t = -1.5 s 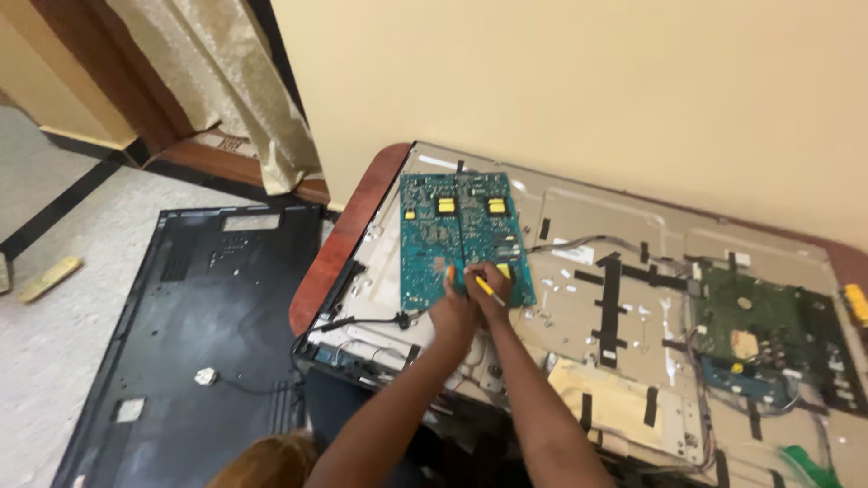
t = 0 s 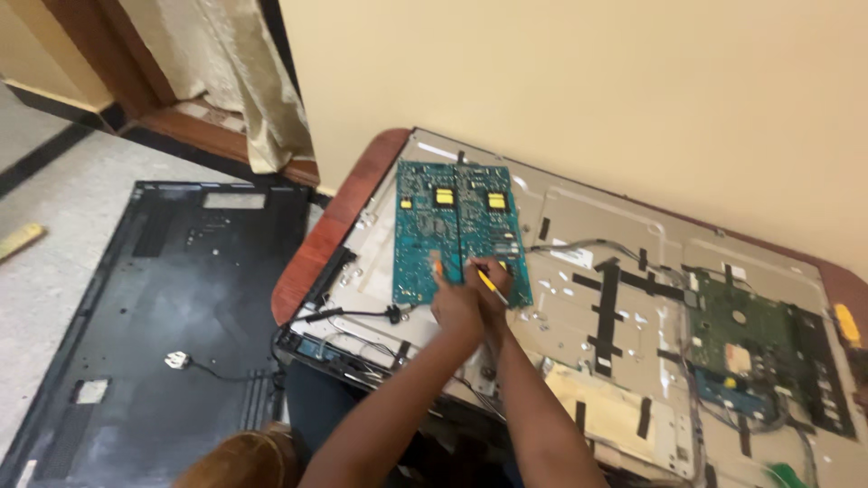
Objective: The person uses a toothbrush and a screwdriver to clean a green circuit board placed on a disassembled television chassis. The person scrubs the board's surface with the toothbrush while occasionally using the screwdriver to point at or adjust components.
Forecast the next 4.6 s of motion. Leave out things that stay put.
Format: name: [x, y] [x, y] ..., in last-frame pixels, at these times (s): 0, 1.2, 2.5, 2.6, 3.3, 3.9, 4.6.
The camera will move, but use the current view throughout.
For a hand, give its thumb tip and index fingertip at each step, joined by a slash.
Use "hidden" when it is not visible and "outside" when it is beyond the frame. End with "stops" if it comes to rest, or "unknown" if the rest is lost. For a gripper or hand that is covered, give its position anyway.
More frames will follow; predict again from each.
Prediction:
orange toothbrush: [441, 281] [401, 259] [436, 277] [436, 278] [438, 277] [416, 267] [383, 258]
small yellow screwdriver: [490, 285] [486, 288] [489, 286] [488, 287] [488, 287] [487, 286] [466, 290]
left hand: [469, 278]/[431, 275] [378, 267]/[401, 261] [451, 307]/[435, 284] [452, 305]/[442, 292] [460, 307]/[454, 300] [401, 277]/[412, 267] [373, 285]/[368, 258]
right hand: [470, 264]/[472, 262] [465, 267]/[468, 265] [468, 266]/[471, 263] [469, 264]/[472, 261] [468, 264]/[470, 261] [469, 263]/[472, 260] [448, 270]/[455, 268]

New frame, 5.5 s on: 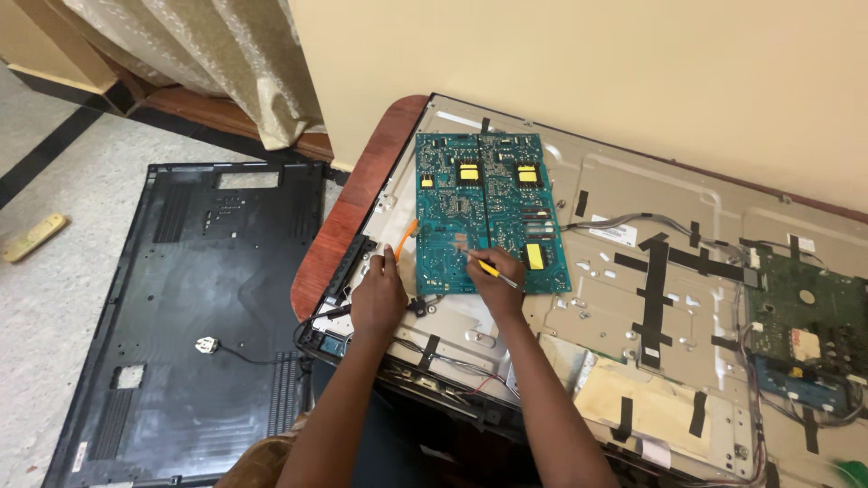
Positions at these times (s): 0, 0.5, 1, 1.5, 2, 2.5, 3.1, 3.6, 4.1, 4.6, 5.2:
small yellow screwdriver: [492, 271] [494, 271] [492, 272] [487, 272] [485, 275] [494, 271] [488, 271] [490, 272] [488, 269] [478, 269] [474, 269]

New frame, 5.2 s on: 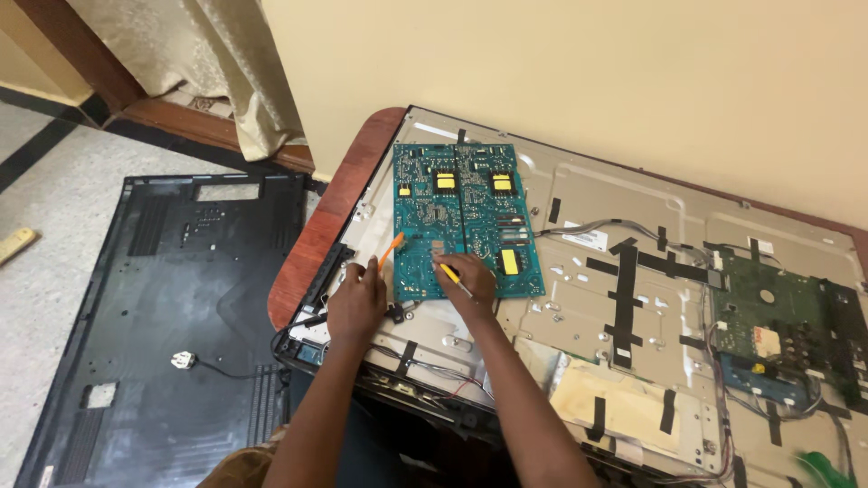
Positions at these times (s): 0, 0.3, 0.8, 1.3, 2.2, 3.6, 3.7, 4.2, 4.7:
orange toothbrush: [387, 253] [388, 253] [384, 253] [381, 253] [381, 251] [392, 263] [416, 273] [414, 262] [424, 268]
small yellow screwdriver: [453, 277] [454, 277] [463, 276] stops
left hand: [379, 278]/[372, 260] [379, 279]/[373, 260] [377, 279]/[372, 259] [376, 278]/[370, 258] [376, 278]/[369, 257] [378, 290]/[382, 265] [402, 300]/[409, 286] [411, 285]/[407, 282] [416, 291]/[415, 291]
right hand: [434, 268]/[435, 259] [435, 269]/[437, 260] [446, 265]/[448, 259] [451, 262]/[454, 257] [450, 262]/[453, 256] [459, 259]/[464, 252] stops

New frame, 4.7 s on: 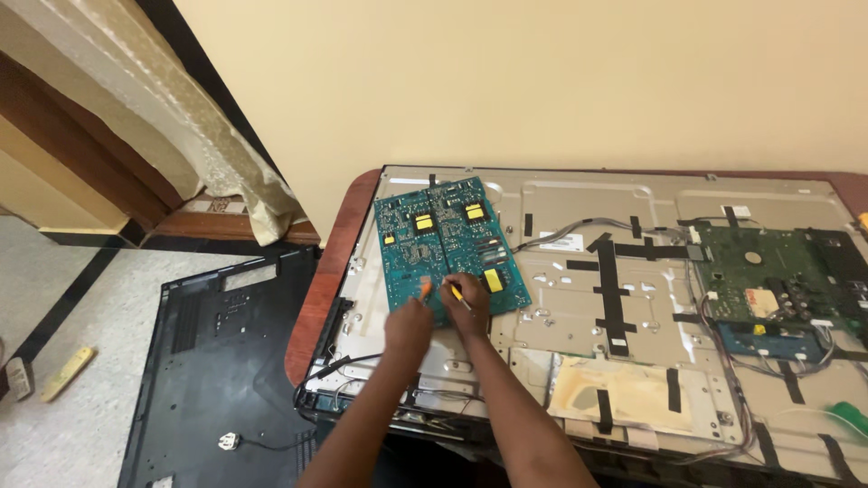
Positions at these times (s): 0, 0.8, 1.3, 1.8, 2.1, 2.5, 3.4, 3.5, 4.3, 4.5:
orange toothbrush: [422, 297] [392, 287] [378, 294] stops
small yellow screwdriver: [457, 294] [457, 293] [458, 294] [460, 294] [433, 306] [448, 298] stops
left hand: [419, 319]/[418, 319] [387, 315]/[384, 307] [376, 319]/[370, 309] stops
right hand: [446, 285]/[450, 279] [440, 283]/[446, 281] [439, 286]/[444, 284] [438, 287]/[441, 286] [422, 296]/[424, 291] [430, 290]/[433, 285] stops

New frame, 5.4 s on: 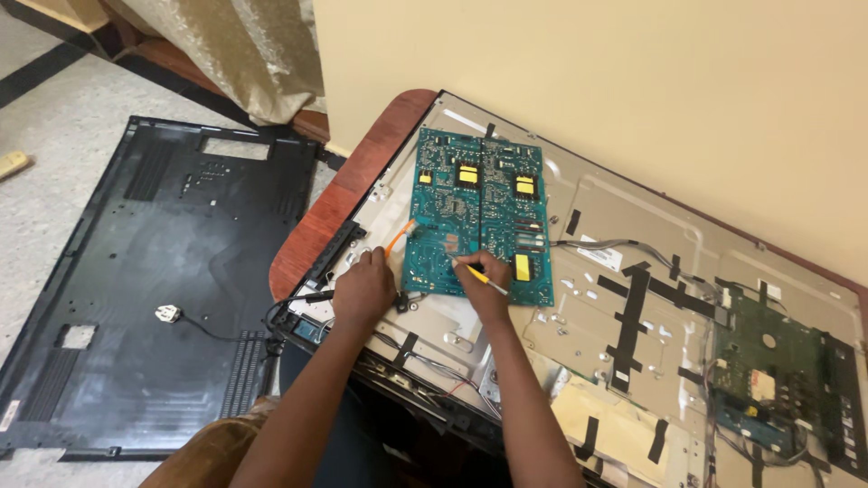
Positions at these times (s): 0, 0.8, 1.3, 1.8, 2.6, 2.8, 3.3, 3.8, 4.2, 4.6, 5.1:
orange toothbrush: [396, 240] [399, 238] [399, 240] [399, 240] [398, 238] [397, 238] [399, 236] [401, 234] [433, 267] stops
small yellow screwdriver: [481, 277] [481, 275] [483, 276] [480, 276] [484, 274] [479, 275] [487, 273] [521, 367] [450, 380] [458, 374] [457, 371]
left hand: [386, 268]/[380, 264] [390, 266]/[383, 261] [388, 265]/[382, 259] [389, 265]/[382, 261] [388, 267]/[381, 260] [387, 266]/[381, 261] [389, 264]/[382, 260] [391, 266]/[392, 236] [416, 289]/[427, 261] [413, 290]/[422, 273] [406, 299]/[417, 273]
right hand: [458, 264]/[460, 262] [463, 259]/[466, 259] [458, 263]/[461, 259] [461, 260]/[466, 258] [458, 261]/[463, 258] [458, 263]/[463, 259] [460, 260]/[464, 258] [515, 327]/[497, 313] [439, 359]/[446, 336] stops

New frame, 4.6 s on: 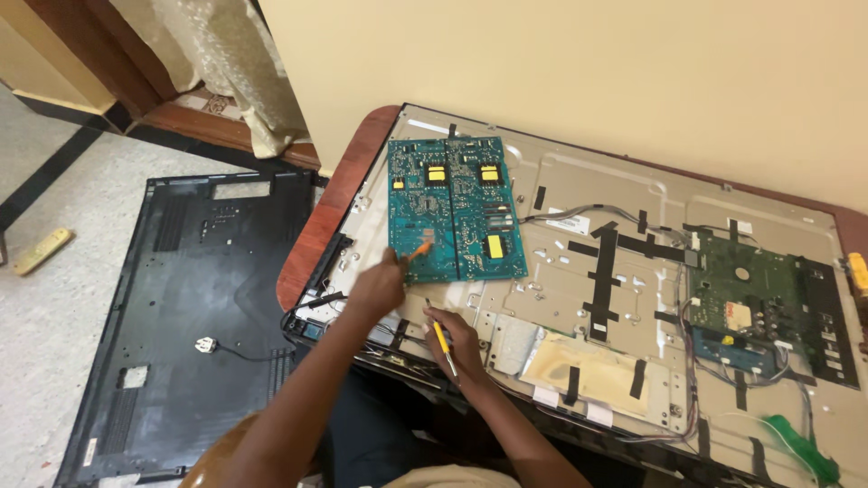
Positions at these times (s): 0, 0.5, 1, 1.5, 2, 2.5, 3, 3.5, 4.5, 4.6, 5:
orange toothbrush: [411, 256] [405, 254] [413, 251] [417, 245] [419, 251] [423, 251] [432, 249] [429, 253] [429, 247] [425, 249] [423, 254]
small yellow screwdriver: [442, 340] [441, 338] [443, 339] [442, 335] [443, 336] [453, 331] [462, 337] [457, 335] [464, 332] [463, 334] [459, 337]
left hand: [396, 277]/[402, 261] [389, 285]/[396, 261] [401, 274]/[408, 259] [412, 263]/[416, 259] [408, 274]/[409, 252] [421, 279]/[416, 247] [433, 278]/[425, 249] [435, 286]/[426, 258] [439, 283]/[436, 273] stops
right hand: [425, 329]/[426, 309] [426, 328]/[426, 308] [429, 327]/[427, 308] [428, 325]/[427, 310] [430, 326]/[428, 308] [435, 317]/[433, 306] [445, 320]/[445, 310] [441, 318]/[445, 315] [445, 315]/[450, 314] [447, 313]/[452, 313] [442, 319]/[447, 305]

